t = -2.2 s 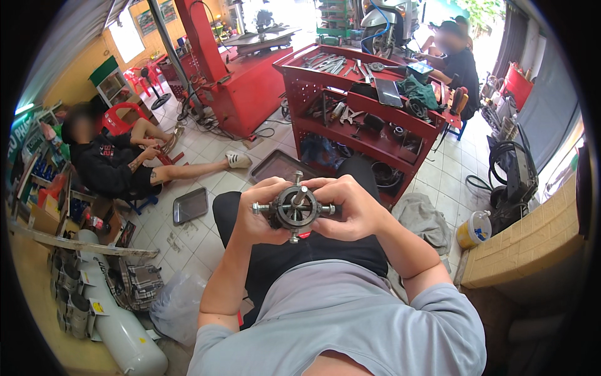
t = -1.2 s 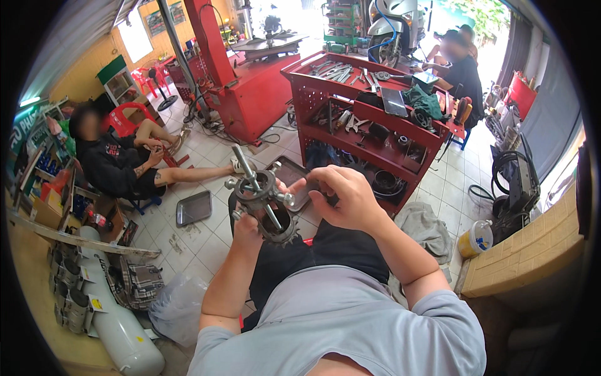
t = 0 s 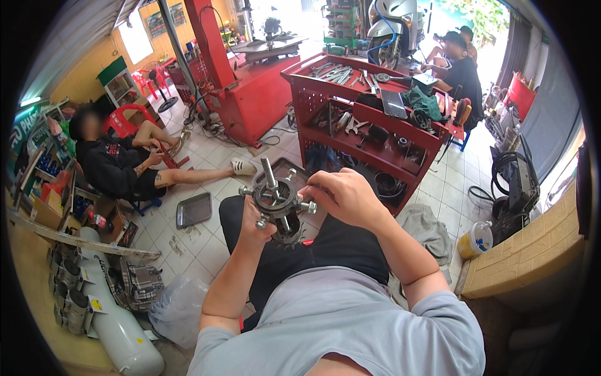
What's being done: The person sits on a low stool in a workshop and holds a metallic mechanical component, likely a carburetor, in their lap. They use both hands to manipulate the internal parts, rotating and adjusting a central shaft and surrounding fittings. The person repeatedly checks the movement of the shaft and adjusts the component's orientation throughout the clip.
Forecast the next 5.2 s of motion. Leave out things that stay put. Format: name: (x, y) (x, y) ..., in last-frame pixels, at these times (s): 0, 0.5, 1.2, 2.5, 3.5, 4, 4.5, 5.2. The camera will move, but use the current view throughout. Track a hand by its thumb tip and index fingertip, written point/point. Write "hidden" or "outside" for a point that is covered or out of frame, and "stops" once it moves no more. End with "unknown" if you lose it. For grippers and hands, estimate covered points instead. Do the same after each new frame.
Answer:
metal cage-like shaft assembly with bolts and gear: (278, 205) (295, 203) (301, 196) (302, 191) (306, 199) stops
left hand: (270, 229)/(285, 188) (300, 227)/(301, 189) (305, 219)/(304, 182) (306, 212)/(301, 177) (308, 212)/(306, 182) stops
right hand: (311, 194)/(314, 186) (315, 195)/(321, 189) (336, 204)/(326, 174) (323, 188)/(323, 185) (326, 185)/(315, 168) (326, 176)/(316, 163) (321, 176)/(316, 168) (322, 175)/(317, 168)

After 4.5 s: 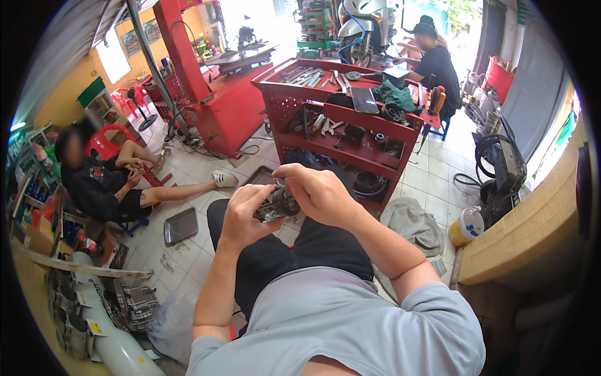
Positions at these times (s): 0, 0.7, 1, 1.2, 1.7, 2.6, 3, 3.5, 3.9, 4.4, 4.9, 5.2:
metal cage-like shaft assembly with bolts and gear: (278, 202) (279, 202) (282, 206) (282, 206) (283, 206) (282, 203) (278, 200) (276, 199) (270, 196) stops
left hand: (283, 217)/(275, 188) (283, 218)/(276, 188) (286, 220)/(279, 190) (285, 221)/(279, 189) (288, 223)/(281, 188) (284, 217)/(277, 186) (281, 214)/(273, 184) (275, 213)/(269, 183) (273, 211)/(265, 181) (270, 207)/(264, 179) stops
right hand: (289, 180)/(282, 173) (290, 179)/(284, 173) (290, 183)/(285, 177) (288, 183)/(285, 176) (289, 184)/(285, 176) (291, 181)/(286, 176) (302, 189)/(294, 181) (304, 201)/(296, 189) (297, 207)/(290, 191) (293, 206)/(290, 186) stops

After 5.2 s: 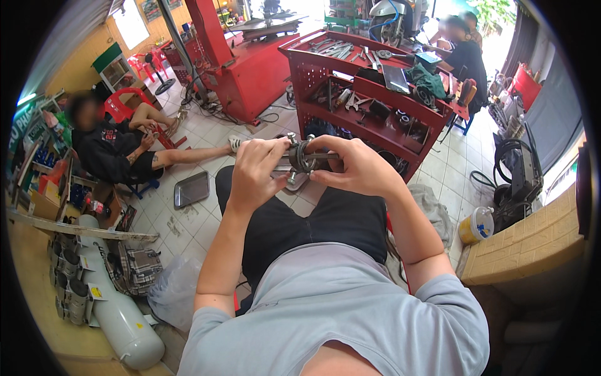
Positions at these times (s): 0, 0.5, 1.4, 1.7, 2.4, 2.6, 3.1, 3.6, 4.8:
right hand: (316, 177)/(314, 154) (314, 173)/(314, 153) (313, 162)/(309, 150) (314, 163)/(311, 150) (314, 165)/(312, 154) (314, 164)/(313, 153) (315, 161)/(316, 153) (314, 163)/(315, 153) (316, 168)/(315, 156)

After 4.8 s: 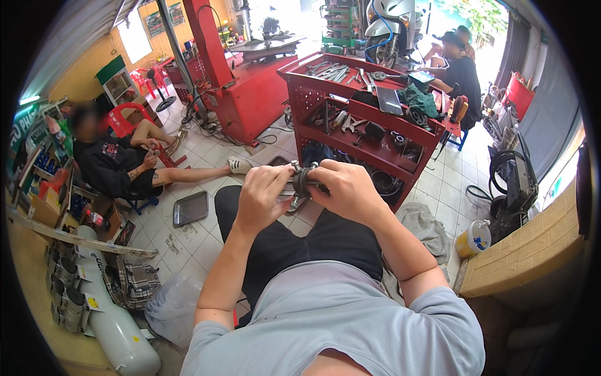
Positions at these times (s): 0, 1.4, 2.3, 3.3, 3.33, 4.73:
metal cage-like shaft assembly with bolts and gear: (296, 183) (300, 186) (306, 185) (304, 198) stops
left hand: (291, 197)/(291, 168) (306, 206)/(296, 167) (305, 205)/(294, 165) (275, 201)/(274, 203) (275, 202)/(273, 205) (321, 213)/(301, 155)
right hand: (313, 190)/(312, 179) (301, 217)/(303, 151) (304, 216)/(304, 150) (301, 234)/(306, 157) (300, 235)/(304, 158) (325, 201)/(315, 186)

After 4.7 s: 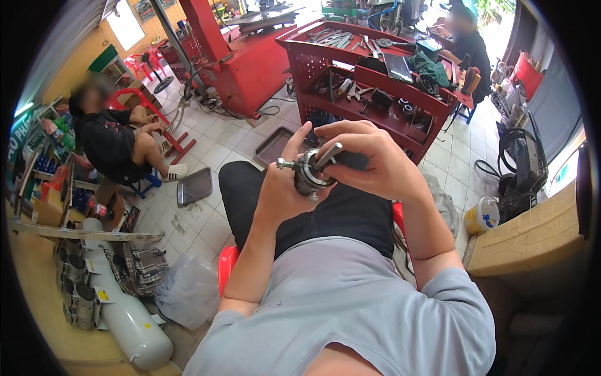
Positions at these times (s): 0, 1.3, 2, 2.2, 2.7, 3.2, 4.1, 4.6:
metal cage-like shaft assembly with bolts and gear: (309, 173) (237, 170) (257, 169) (237, 168) (228, 168) (230, 168) (235, 176) (233, 178)
left hand: (329, 185)/(305, 122) (251, 170)/(247, 113) (273, 173)/(270, 122) (240, 177)/(261, 122) (220, 178)/(256, 118) (222, 178)/(258, 120) (240, 194)/(262, 123) (235, 194)/(252, 122)
right hand: (334, 171)/(322, 156) (416, 103)/(396, 138) (317, 248)/(344, 221) (314, 245)/(342, 220) (324, 240)/(359, 217) (330, 238)/(361, 214) (327, 250)/(357, 224) (504, 235)/(435, 209)

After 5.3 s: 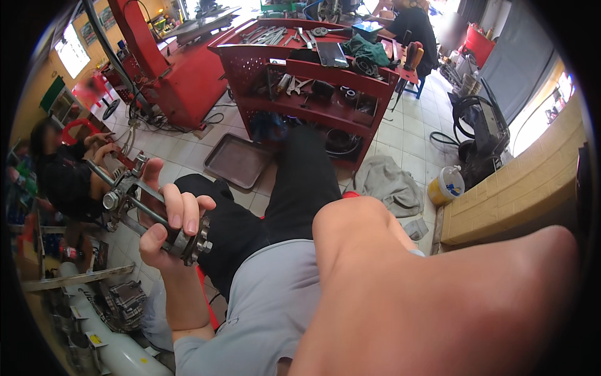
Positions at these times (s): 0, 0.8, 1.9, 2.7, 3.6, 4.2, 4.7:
metal cage-like shaft assembly with bolts and gear: (152, 214) (155, 214) (158, 199) (161, 200) (214, 187) (224, 182) (226, 187)
left hand: (158, 232)/(159, 153) (158, 230)/(161, 152) (161, 206)/(167, 145) (162, 205)/(167, 146) (232, 183)/(207, 165) (235, 180)/(219, 164) (241, 189)/(224, 166)

